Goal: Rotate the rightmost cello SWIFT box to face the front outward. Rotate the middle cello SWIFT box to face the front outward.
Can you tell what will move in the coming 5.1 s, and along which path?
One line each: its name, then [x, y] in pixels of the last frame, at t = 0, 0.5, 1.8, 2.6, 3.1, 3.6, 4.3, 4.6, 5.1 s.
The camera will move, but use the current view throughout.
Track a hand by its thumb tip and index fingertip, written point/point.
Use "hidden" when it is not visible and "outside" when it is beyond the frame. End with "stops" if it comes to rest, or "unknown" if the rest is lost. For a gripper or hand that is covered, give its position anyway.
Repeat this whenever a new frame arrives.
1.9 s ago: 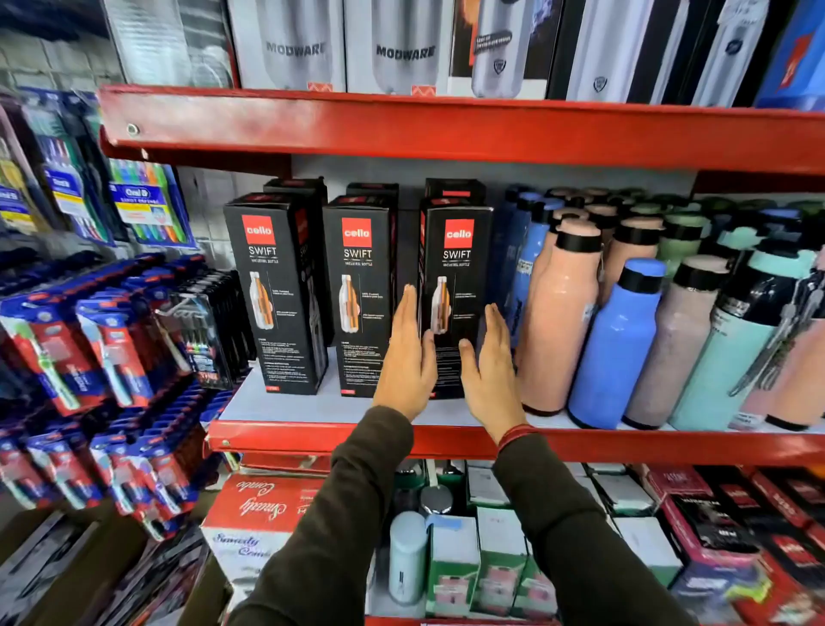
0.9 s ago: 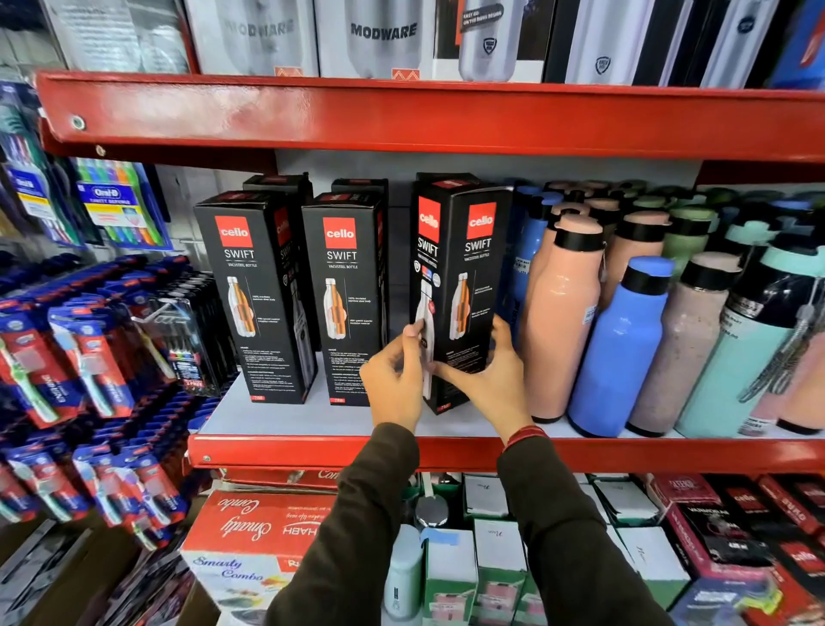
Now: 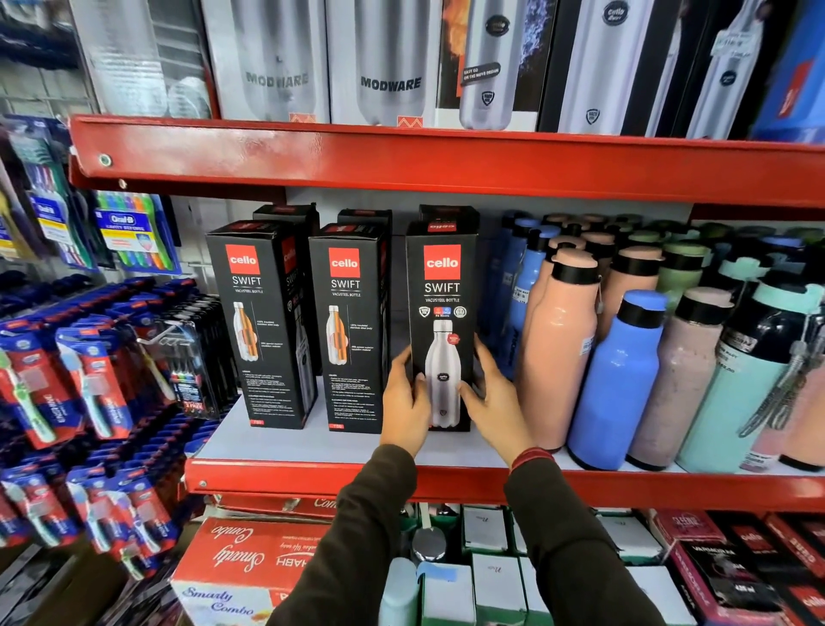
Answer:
black cello SWIFT bottle box: [351, 330] [351, 330] [351, 330] [360, 313] [360, 314] [345, 321] [354, 327] [357, 327] [347, 329]
left hand: [418, 376]/[414, 347] [425, 386]/[420, 348] [348, 360]/[312, 324] [332, 366]/[325, 344] [307, 362]/[307, 335] [320, 373]/[316, 349] [326, 384]/[321, 357] [329, 385]/[323, 358] [314, 383]/[306, 350]
right hand: [463, 388]/[473, 333] [469, 390]/[482, 343] [393, 367]/[398, 337] [348, 377]/[381, 338] [332, 387]/[388, 335] [355, 386]/[389, 326] [373, 389]/[384, 335] [377, 390]/[389, 343] [375, 378]/[376, 349]

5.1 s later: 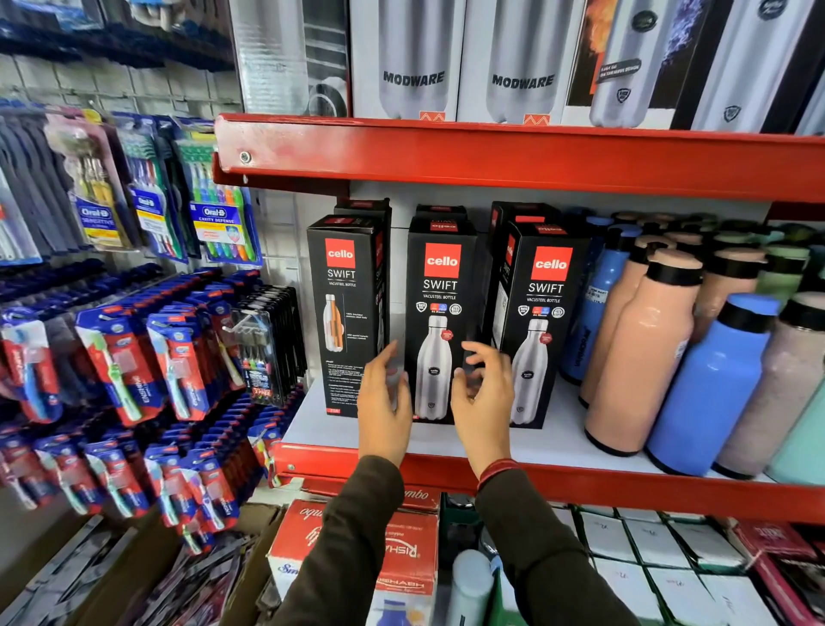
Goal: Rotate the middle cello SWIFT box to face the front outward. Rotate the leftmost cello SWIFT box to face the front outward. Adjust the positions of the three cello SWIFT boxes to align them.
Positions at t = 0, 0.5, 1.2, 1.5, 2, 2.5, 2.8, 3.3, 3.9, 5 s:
black cello SWIFT bottle box: [348, 318] [348, 317] [349, 315] [353, 314] [337, 309] [348, 315] [347, 327] [340, 330] [334, 339] [332, 338]
left hand: [401, 376]/[394, 343] [326, 351]/[321, 325] [291, 348]/[319, 343] [302, 345]/[309, 324] [307, 350]/[312, 329] [321, 356]/[323, 335] [320, 367]/[321, 349] [316, 370]/[317, 354] [305, 385]/[303, 370] [412, 356]/[402, 337]
right hand: [462, 373]/[464, 345] [378, 369]/[379, 336] [320, 370]/[369, 328] [330, 366]/[374, 327] [343, 360]/[372, 312] [367, 360]/[377, 322] [365, 367]/[374, 347] [363, 371]/[374, 350] [359, 386]/[373, 363] [454, 368]/[466, 351]

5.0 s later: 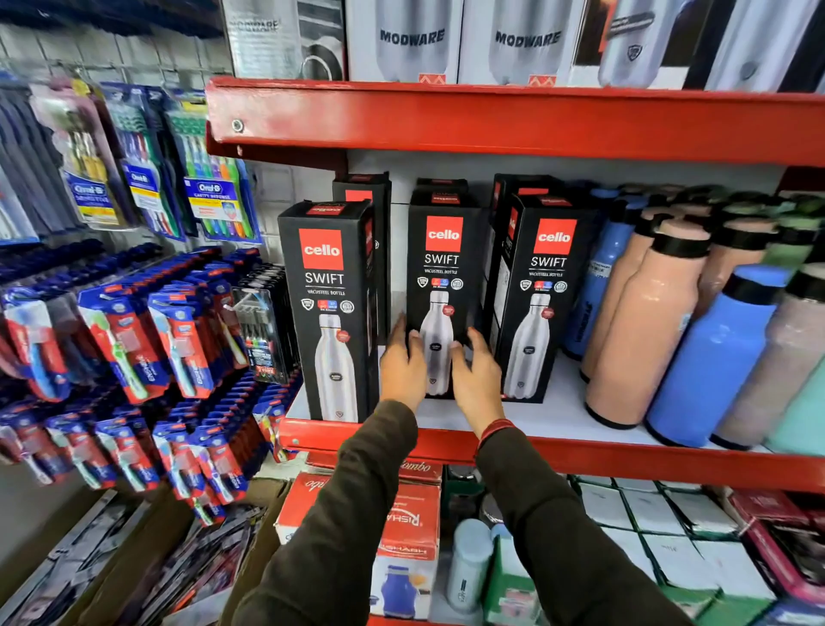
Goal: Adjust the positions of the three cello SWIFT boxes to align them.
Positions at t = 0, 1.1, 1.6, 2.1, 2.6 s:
black cello SWIFT bottle box: [440, 296] [441, 318] stops
left hand: [412, 332]/[402, 314] [408, 366]/[400, 350] [431, 366]/[409, 336] [517, 347]/[495, 330] [506, 356]/[498, 347]
right hand: [455, 344]/[466, 328] [464, 379]/[471, 358] [512, 374]/[521, 349] [553, 355]/[556, 339] [560, 368]/[559, 354]

